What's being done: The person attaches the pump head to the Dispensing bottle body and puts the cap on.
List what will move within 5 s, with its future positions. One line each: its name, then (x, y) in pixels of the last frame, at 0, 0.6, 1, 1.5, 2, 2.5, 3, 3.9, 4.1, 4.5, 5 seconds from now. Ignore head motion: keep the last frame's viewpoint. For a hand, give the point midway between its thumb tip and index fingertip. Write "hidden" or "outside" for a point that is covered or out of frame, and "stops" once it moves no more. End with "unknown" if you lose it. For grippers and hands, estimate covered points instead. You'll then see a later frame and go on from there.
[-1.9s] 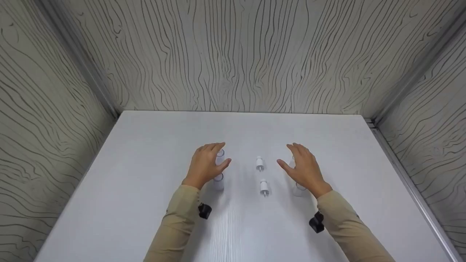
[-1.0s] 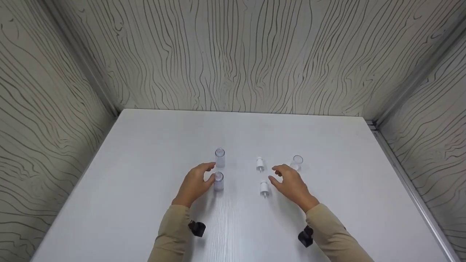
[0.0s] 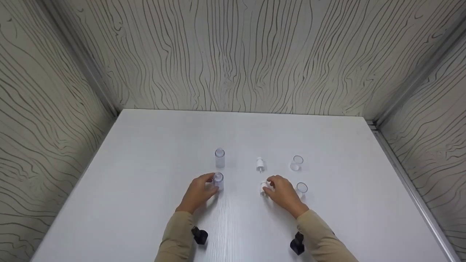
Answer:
clear plastic bottle body: (218, 181) (219, 181) (218, 181) (219, 181) (221, 181) (225, 181) (234, 183) (242, 183) stops
white pump head: (264, 187) (264, 185) (264, 186) (265, 186) (265, 185) (265, 183) (265, 180) (265, 173) (264, 172) (262, 171) (259, 169)
left hand: (223, 188) (225, 188) (225, 189) (225, 189) (228, 189) (233, 190) (240, 191) (247, 193) stops
right hand: (271, 191) (269, 193) (268, 194) (269, 194) (270, 193) (270, 190) (269, 188) (270, 179) (270, 177) (267, 176) (264, 175)

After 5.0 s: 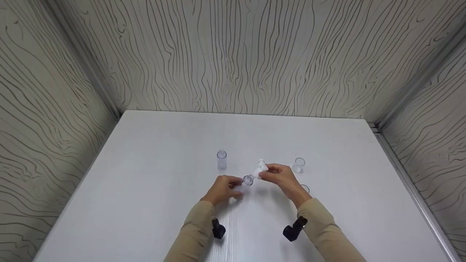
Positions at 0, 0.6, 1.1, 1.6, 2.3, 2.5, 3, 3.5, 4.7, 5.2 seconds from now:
right hand: (266, 177) (264, 180) (262, 182) stops

